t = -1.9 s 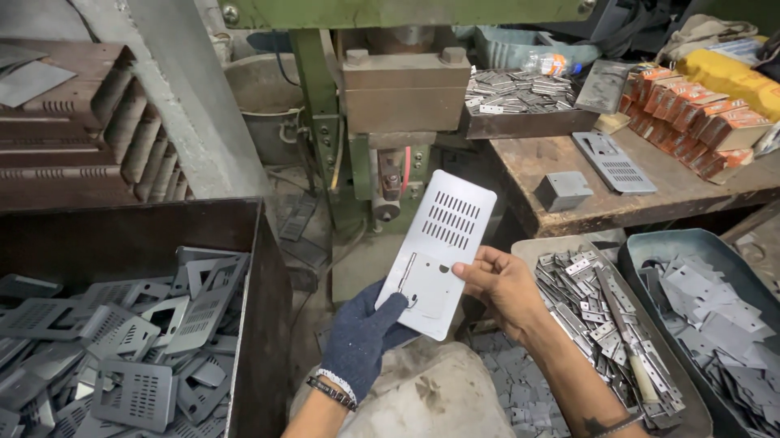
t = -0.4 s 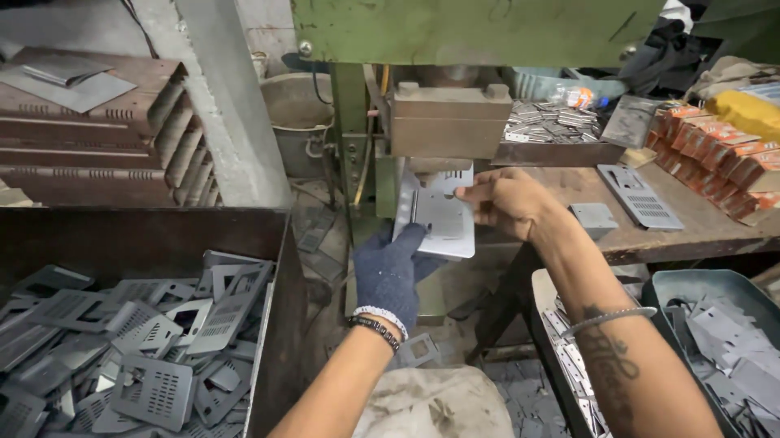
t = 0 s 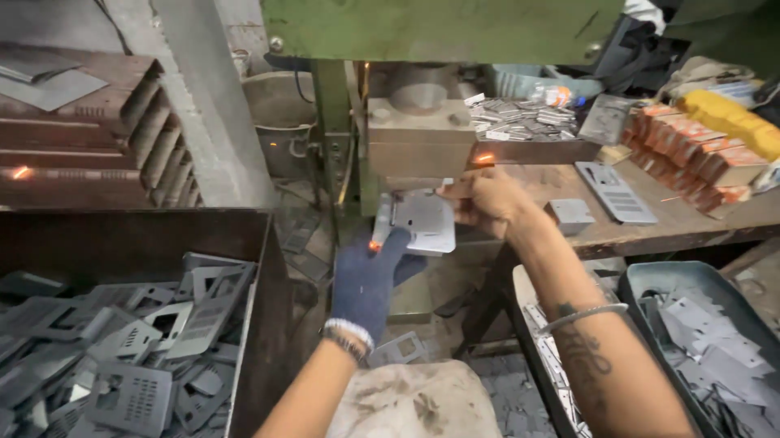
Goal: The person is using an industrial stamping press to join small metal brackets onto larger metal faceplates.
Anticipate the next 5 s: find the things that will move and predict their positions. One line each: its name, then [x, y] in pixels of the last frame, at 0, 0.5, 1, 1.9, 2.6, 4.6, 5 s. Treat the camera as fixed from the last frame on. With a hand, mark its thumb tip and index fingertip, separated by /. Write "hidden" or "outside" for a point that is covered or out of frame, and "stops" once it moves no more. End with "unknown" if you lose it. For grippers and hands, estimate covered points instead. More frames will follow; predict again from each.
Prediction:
gray slotted metal faceplate: [417, 209] [419, 199] [414, 207] [418, 200] [446, 234] hidden hidden
gray slotted metal faceplate: hidden hidden hidden hidden hidden [183, 332] [160, 303]
left hand: [403, 233]/[404, 224] [401, 237]/[395, 215] [398, 239]/[389, 215] [405, 223]/[393, 200] [408, 302]/[399, 258] [177, 382]/[171, 360] [74, 322]/[87, 296]
right hand: [444, 188]/[448, 187] [441, 179]/[448, 183] [448, 181]/[448, 179] [454, 170]/[456, 170] [470, 239]/[474, 223] [488, 303]/[482, 297] [321, 353]/[310, 302]

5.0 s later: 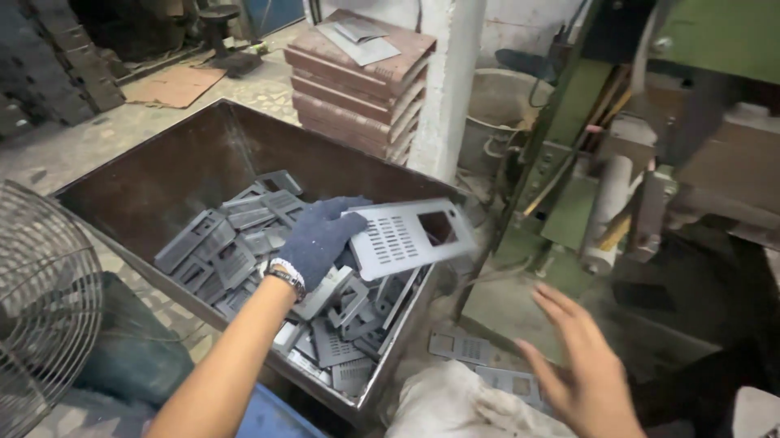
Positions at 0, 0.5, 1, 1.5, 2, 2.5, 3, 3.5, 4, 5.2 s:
gray slotted metal faceplate: [411, 236] [470, 285] [519, 286] [594, 329] [611, 339] [610, 336] [606, 321] [618, 314] [625, 312] [617, 275]
small metal hinge bracket: hidden hidden hidden hidden hidden [638, 394] [639, 371] [653, 370] [659, 369] [659, 325]
left hand: [363, 223]/[368, 208] [430, 251]/[447, 249] [504, 314]/[518, 295] [582, 358]/[593, 340] [598, 384]/[603, 363] [592, 379]/[600, 366] [593, 354]/[594, 326] [594, 340]/[603, 328] [604, 342]/[616, 335] [599, 304]/[607, 292]
right hand: [523, 348]/[537, 297] [504, 259]/[492, 251] outside outside [689, 406]/[689, 403] [656, 419]/[654, 415] [714, 420]/[702, 409] [698, 419]/[689, 402] [704, 419]/[695, 401] [715, 373]/[697, 362]

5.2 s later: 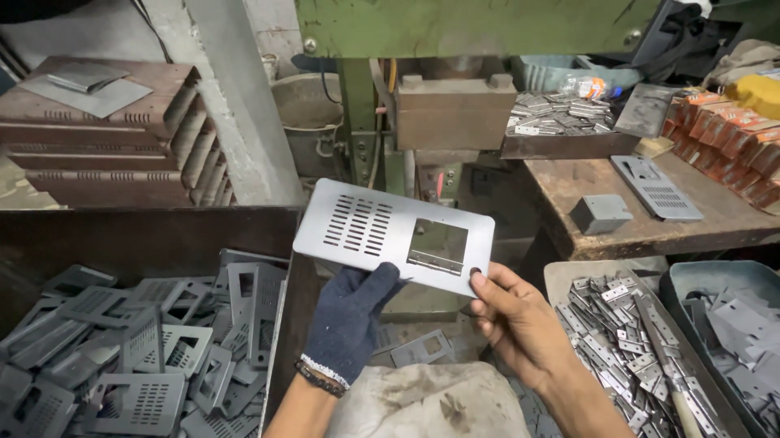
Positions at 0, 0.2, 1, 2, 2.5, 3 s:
gray slotted metal faceplate: [394, 236] [400, 222] [402, 173] [397, 174] [392, 177] [406, 179]
small metal hinge bracket: [435, 262] [442, 244] [438, 179] [434, 178] [432, 191] [448, 185]
left hand: [386, 268]/[392, 254] [394, 252]/[398, 240] [402, 187]/[401, 177] [399, 192]/[399, 190] [390, 195]/[394, 193] [378, 190]/[379, 189]
right hand: [480, 278]/[471, 275] [487, 257]/[482, 258] [480, 186]/[477, 187] [474, 185]/[473, 186] [474, 186]/[472, 189] [490, 185]/[489, 188]

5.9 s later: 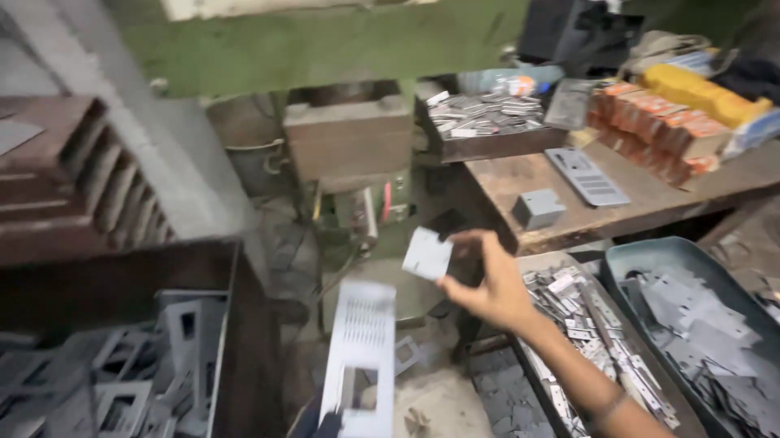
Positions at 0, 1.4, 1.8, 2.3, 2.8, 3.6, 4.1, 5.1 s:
gray slotted metal faceplate: hidden [368, 313] [367, 313] [368, 307] [369, 303] [389, 288] [362, 235] [359, 234]
small square metal plate: [428, 254] [368, 343] [367, 344] [367, 338] [370, 336] [390, 319] [366, 245] [364, 236]
right hand: [443, 281]/[461, 238] [392, 324]/[393, 319] [391, 324]/[392, 318] [392, 319]/[392, 314] [393, 314]/[393, 309] [416, 296]/[413, 289] [396, 222]/[394, 218] [385, 204]/[394, 205]

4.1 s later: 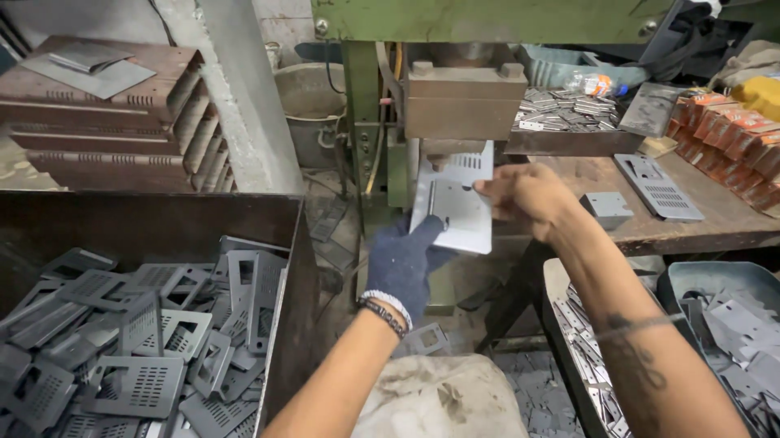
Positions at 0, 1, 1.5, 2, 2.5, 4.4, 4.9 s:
small square metal plate: [456, 204] [453, 196] [454, 191] [453, 183] [454, 182] hidden hidden
left hand: [438, 221]/[440, 213] [441, 225]/[426, 198] [441, 215]/[433, 194] [442, 210]/[432, 188] [444, 206]/[430, 184] [223, 282]/[220, 271] [212, 329]/[209, 318]
right hand: [486, 188]/[483, 184] [474, 171]/[482, 172] [478, 160]/[475, 159] [478, 156]/[479, 157] [482, 153]/[483, 156] unknown

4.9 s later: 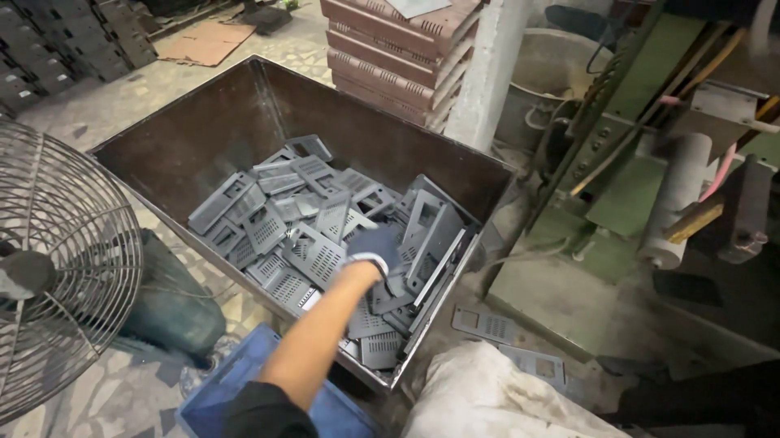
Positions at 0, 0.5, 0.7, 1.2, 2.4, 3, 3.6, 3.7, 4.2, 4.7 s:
gray slotted metal faceplate: hidden [395, 217] [481, 248] [586, 324] [624, 309] [633, 305] [630, 287] [634, 284] [662, 277] [663, 268]
small metal hinge bracket: hidden hidden hidden hidden outside [652, 361] [665, 340] [666, 334] [706, 334] [708, 322]
left hand: [394, 249]/[393, 239] [396, 212]/[402, 189] [498, 347]/[540, 306] [567, 324]/[559, 285] [614, 353]/[623, 326] [615, 354]/[622, 335] [622, 330]/[628, 307] [625, 322]/[632, 300] [639, 306]/[647, 301] [633, 301]/[642, 297]

